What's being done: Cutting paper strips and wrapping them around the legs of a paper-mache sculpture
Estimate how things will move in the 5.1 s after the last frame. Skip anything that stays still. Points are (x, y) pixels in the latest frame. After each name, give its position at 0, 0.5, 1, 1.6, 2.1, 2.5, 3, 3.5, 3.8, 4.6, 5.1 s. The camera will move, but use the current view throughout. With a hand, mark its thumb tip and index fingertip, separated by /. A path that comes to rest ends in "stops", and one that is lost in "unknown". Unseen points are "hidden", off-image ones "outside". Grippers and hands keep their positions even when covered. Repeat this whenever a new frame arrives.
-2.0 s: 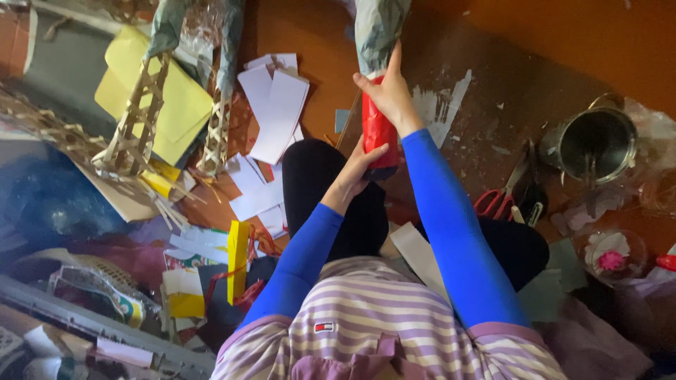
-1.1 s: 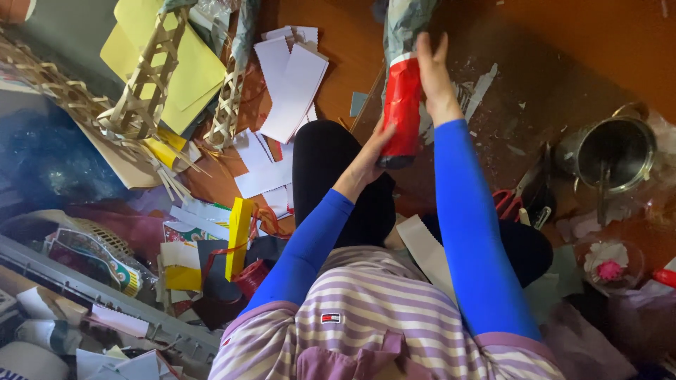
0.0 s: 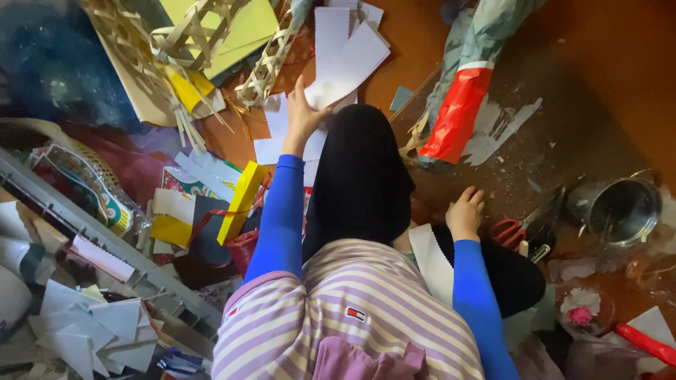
bunch of white and red paper strips: (349, 66) (351, 63) (353, 63) (382, 197) (524, 276) (588, 277) outside (594, 219) (581, 199) (560, 237) (569, 246)
red-handled scissors: (522, 224) (522, 224) (522, 224) (522, 224) hidden hidden hidden (528, 216) (539, 226) (554, 299) (555, 308)
left hand: (334, 108)/(301, 71) (338, 99)/(302, 62) (336, 83)/(309, 55) (351, 222)/(348, 133) (467, 277)/(522, 221) outside outside (576, 187)/(604, 150) (578, 164)/(596, 125) (553, 209)/(608, 176) (558, 231)/(565, 223)
right hand: (452, 203)/(474, 185) (449, 201)/(471, 185) (443, 201)/(454, 196) (409, 177)/(402, 157) (562, 242)/(556, 249) (575, 224)/(568, 237) (525, 208)/(522, 207) (502, 221)/(530, 208) (507, 217)/(515, 210) (513, 292)/(519, 269) (518, 300)/(513, 283)

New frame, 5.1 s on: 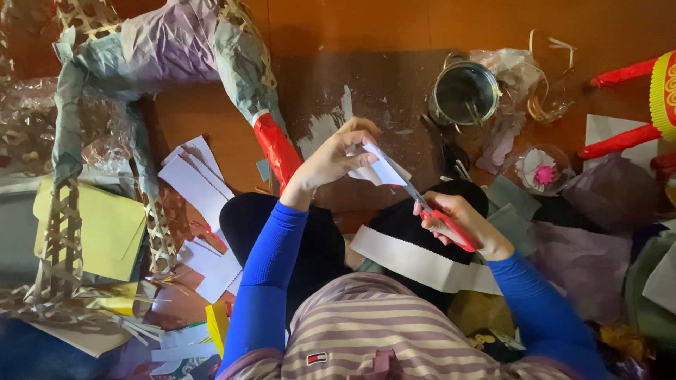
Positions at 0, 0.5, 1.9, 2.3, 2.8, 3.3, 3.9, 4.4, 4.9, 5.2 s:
bunch of white and red paper strips: (381, 167) (368, 173) (362, 154) (361, 151) (359, 154) (362, 150) (359, 158) stops
red-handled scissors: (429, 209) (412, 150) (424, 134) (437, 154) (439, 165) stops
thin glue brush: (474, 113) (474, 113) (474, 113) (474, 113) (474, 113) (474, 113) (478, 114) (481, 116) (439, 128) (364, 135)
left hand: (378, 162)/(380, 152) (362, 157)/(355, 156) (350, 185)/(345, 173) (348, 179)/(339, 168) (345, 184)/(336, 171) (344, 184)/(336, 176) (347, 188)/(340, 180) (342, 186)/(337, 179) (344, 188)/(339, 183) (353, 194)/(344, 189)
right hand: (419, 224)/(417, 214) (406, 155)/(415, 156) (420, 139)/(430, 120) (426, 138)/(423, 138) (421, 119)/(426, 98) (382, 132)/(375, 123) (454, 108)/(457, 110) (474, 133)/(477, 131) (444, 143)/(435, 142) (380, 157)/(373, 146)

